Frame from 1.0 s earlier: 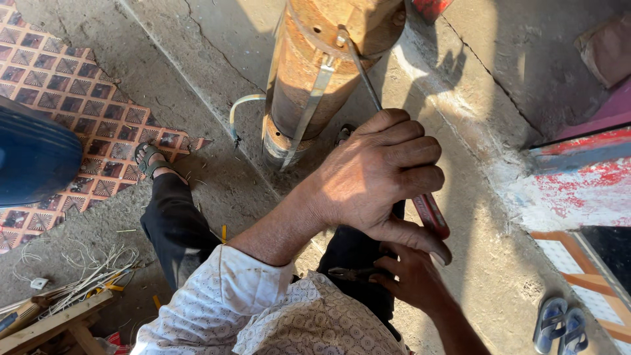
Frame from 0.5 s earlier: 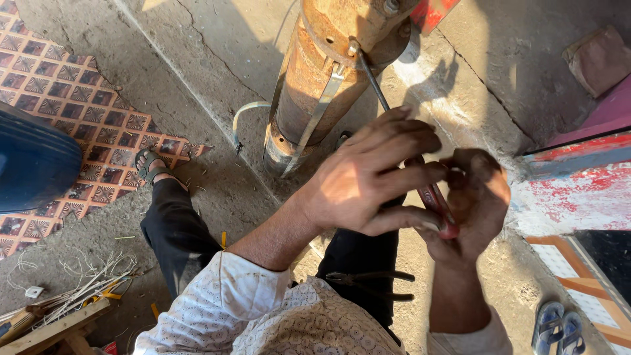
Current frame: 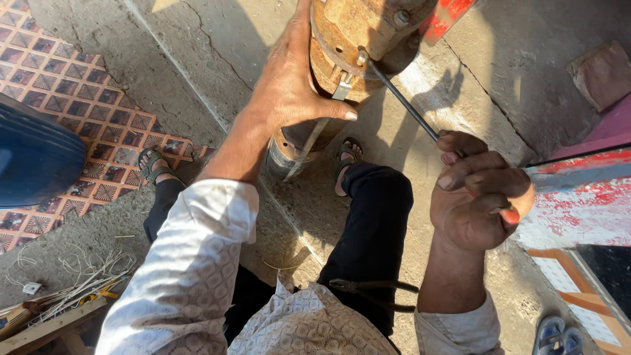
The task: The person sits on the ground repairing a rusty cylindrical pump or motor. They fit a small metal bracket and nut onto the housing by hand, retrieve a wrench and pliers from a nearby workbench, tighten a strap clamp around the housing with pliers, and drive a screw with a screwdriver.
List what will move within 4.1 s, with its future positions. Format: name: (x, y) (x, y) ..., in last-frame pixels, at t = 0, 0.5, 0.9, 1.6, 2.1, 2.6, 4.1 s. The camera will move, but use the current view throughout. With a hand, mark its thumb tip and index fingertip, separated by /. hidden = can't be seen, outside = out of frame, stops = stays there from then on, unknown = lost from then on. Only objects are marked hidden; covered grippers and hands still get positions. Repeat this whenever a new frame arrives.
red-handled screwdriver: (446, 148) (369, 155) (319, 137) (437, 119) (428, 119) (419, 107) (436, 103)
left hand: (351, 115)/outside (349, 110)/(318, 6) (349, 112)/(317, 6) (339, 110)/(309, 7) (334, 112)/(305, 19) (340, 109)/(307, 20) (330, 105)/outside
right hand: (506, 210)/(464, 186) (320, 240)/(341, 224) (216, 222)/(273, 217) (512, 148)/(476, 155) (511, 155)/(462, 162) (508, 128)/(467, 147) (496, 93)/(495, 92)

